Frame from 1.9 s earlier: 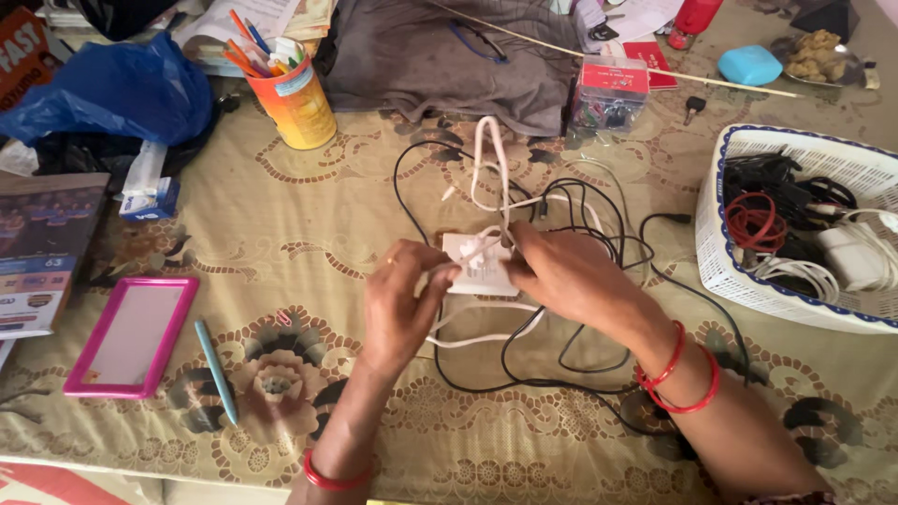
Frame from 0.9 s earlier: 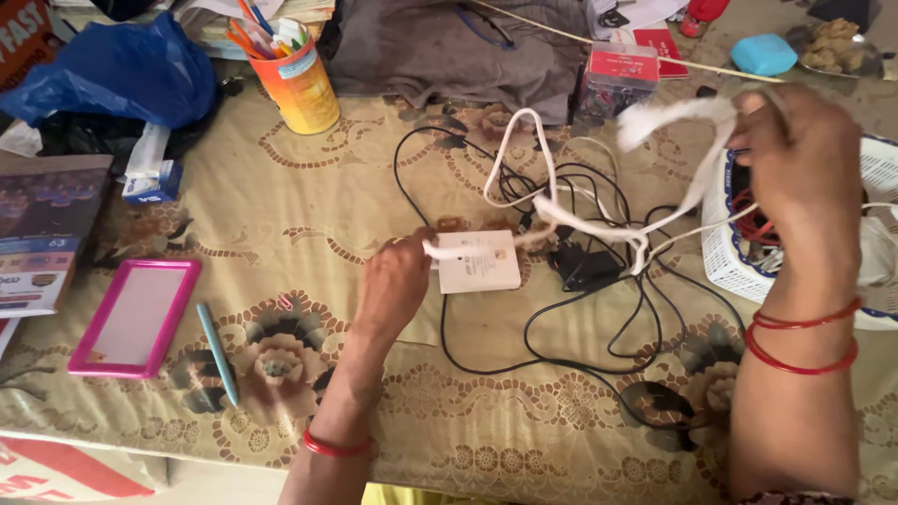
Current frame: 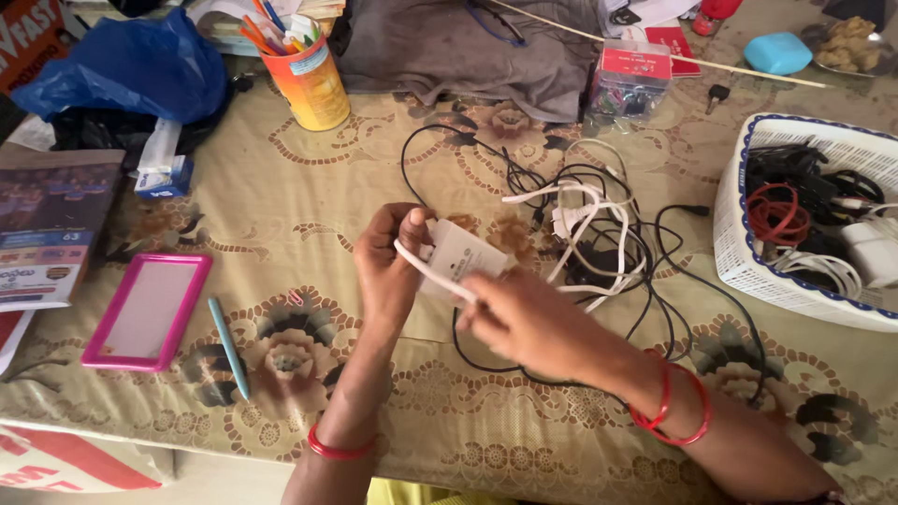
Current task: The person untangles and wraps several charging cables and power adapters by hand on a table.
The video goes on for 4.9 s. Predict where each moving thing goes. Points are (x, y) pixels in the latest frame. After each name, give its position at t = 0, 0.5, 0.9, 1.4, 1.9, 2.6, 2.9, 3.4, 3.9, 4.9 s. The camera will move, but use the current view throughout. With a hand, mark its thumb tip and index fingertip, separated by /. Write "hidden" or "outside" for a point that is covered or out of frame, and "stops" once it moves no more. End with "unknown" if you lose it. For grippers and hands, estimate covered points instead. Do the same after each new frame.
white multi-port USB charger with thick white cord: (463, 262) (460, 285) (488, 313) (503, 305) (430, 261) (206, 241) (94, 271) (236, 258) (346, 304) (443, 313)
black power adapter with thin black cable: (595, 267) (595, 267) (595, 267) (595, 267) (595, 267) (595, 267) (611, 241) (586, 295) (560, 389) (535, 339)
thin cream USB cable: (600, 175) (600, 175) (600, 175) (600, 175) (600, 175) (624, 253) (701, 198) (572, 221) (592, 492) (549, 440)
left hand: (420, 214)/(428, 218) (433, 224)/(440, 241) (475, 300)/(486, 273) (463, 312)/(497, 255) (404, 250)/(430, 204) (152, 258)/(196, 213) (67, 293)/(108, 244) (198, 240)/(208, 201) (343, 266)/(337, 205) (444, 281)/(429, 214)
right hand: (463, 321)/(456, 304) (553, 310)/(544, 265) (541, 302)/(535, 295) (555, 256)/(546, 247) (485, 273)/(489, 263) (693, 137)/(702, 109) (762, 140)/(784, 120) outside outside outside

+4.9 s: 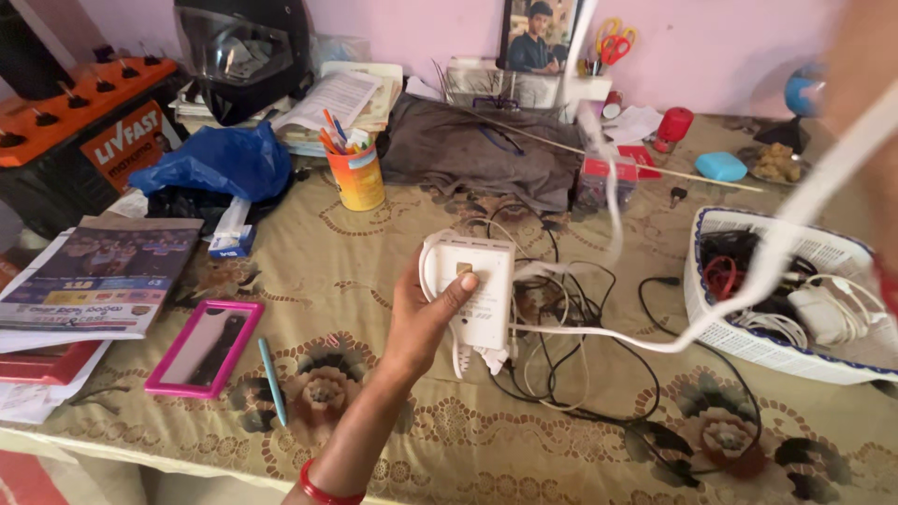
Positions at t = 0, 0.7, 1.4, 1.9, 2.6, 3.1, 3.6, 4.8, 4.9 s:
white multi-port USB charger with thick white cord: (471, 292) (471, 304) (471, 339) (464, 331) (463, 335) (455, 330) (447, 324) (440, 334) (441, 323)
black power adapter with thin black cable: (533, 297) (475, 305) stops
thin cream USB cable: (540, 316) (504, 271) stops
left hand: (471, 277)/(459, 241) (474, 294)/(464, 277) (475, 317)/(468, 304) (457, 310)/(456, 289) (452, 314)/(457, 294) (448, 309)/(449, 291) (430, 304)/(436, 289) (418, 306)/(434, 292) (419, 304)/(435, 292)
right hand: (670, 66)/(632, 34) (669, 273)/(627, 252) (550, 320)/(560, 315) (532, 299)/(542, 296) (557, 248)/(548, 254) (567, 236)/(559, 241) (517, 280)/(500, 246) (566, 237)/(566, 229) (583, 235)/(585, 226)

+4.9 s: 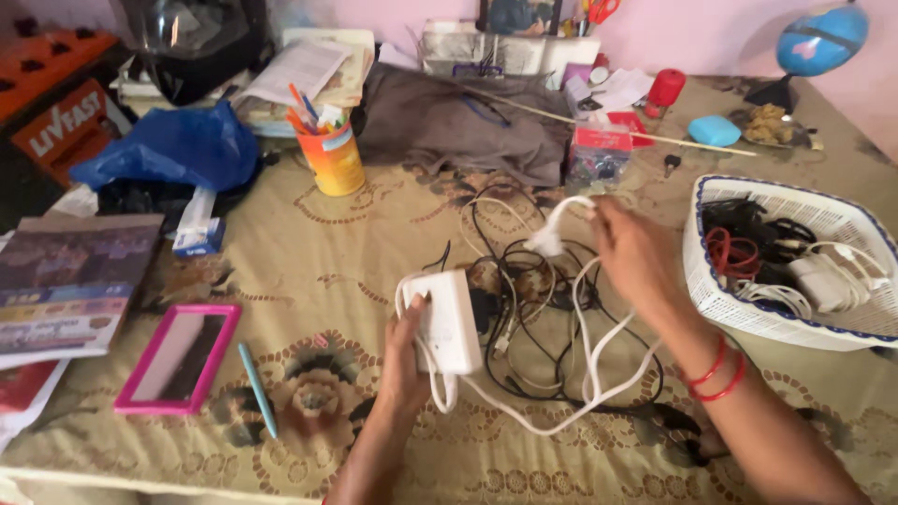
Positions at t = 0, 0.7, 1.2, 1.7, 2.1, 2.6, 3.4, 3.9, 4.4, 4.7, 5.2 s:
white multi-port USB charger with thick white cord: (443, 323) (422, 248) (542, 354) (565, 399) (492, 330) (493, 246) (543, 348) (561, 387) (449, 272) (392, 251) (503, 298)
left hand: (419, 304)/(434, 288) (408, 246)/(388, 215) (532, 352)/(521, 305) (565, 440)/(545, 331) (472, 330)/(456, 268) (500, 260)/(435, 225) (544, 396)/(525, 284) (549, 406)/(554, 322) (416, 278)/(396, 235) (371, 244)/(348, 216) (499, 312)/(473, 252)
right hand: (594, 219)/(595, 208) (548, 388)/(543, 374) (606, 339)/(606, 314) (554, 328)/(552, 308) (553, 351)/(554, 330) (535, 376)/(536, 345) (660, 294)/(674, 264) (546, 320)/(530, 311) (517, 420)/(515, 409) (577, 426)/(572, 404) (623, 401)/(623, 362)

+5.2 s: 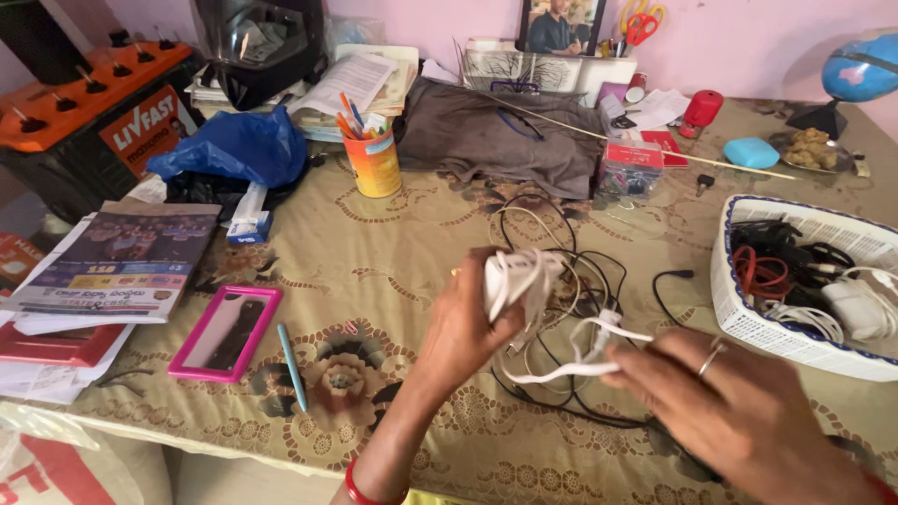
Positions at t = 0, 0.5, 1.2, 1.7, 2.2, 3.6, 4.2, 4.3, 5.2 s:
white multi-port USB charger with thick white cord: (516, 292) (565, 385) (479, 333) (451, 291) (549, 377) (551, 324) (529, 320) (529, 323) (704, 280)
left hand: (513, 306)/(492, 250) (560, 442)/(558, 322) (431, 319)/(494, 262) (437, 283)/(415, 254) (543, 384)/(531, 323) (526, 314)/(515, 290) (497, 304)/(483, 291) (502, 313)/(477, 294) (625, 372)/(573, 303)
right hand: (624, 393)/(624, 355) (607, 315)/(606, 289) (547, 377)/(524, 399) (572, 477)/(567, 451) (608, 421)/(605, 382) (585, 386)/(590, 332) (572, 424)/(586, 361) (582, 427)/(591, 358) (726, 333)/(754, 272)

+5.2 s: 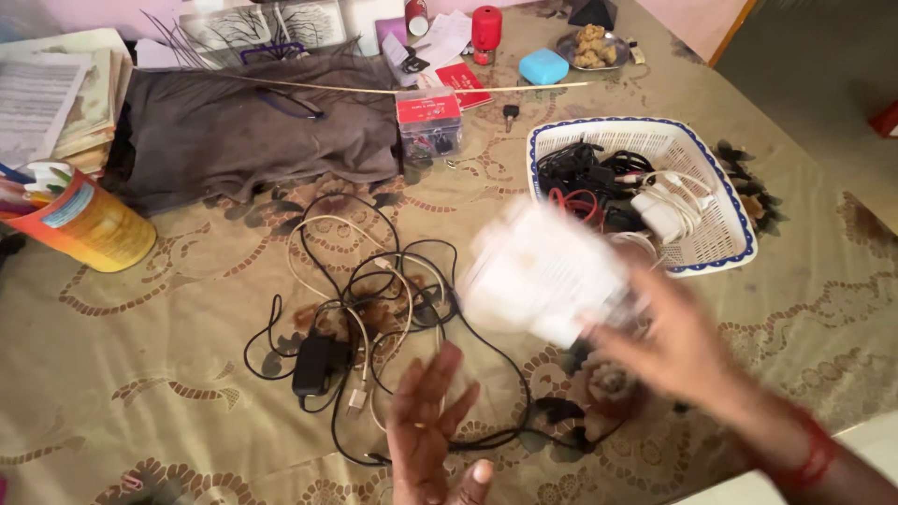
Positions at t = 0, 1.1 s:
white multi-port USB charger with thick white cord: (544, 274) (632, 162)
left hand: (487, 449)/(410, 360) (455, 437)/(436, 401)
right hand: (582, 329)/(590, 251) (656, 173)/(650, 140)

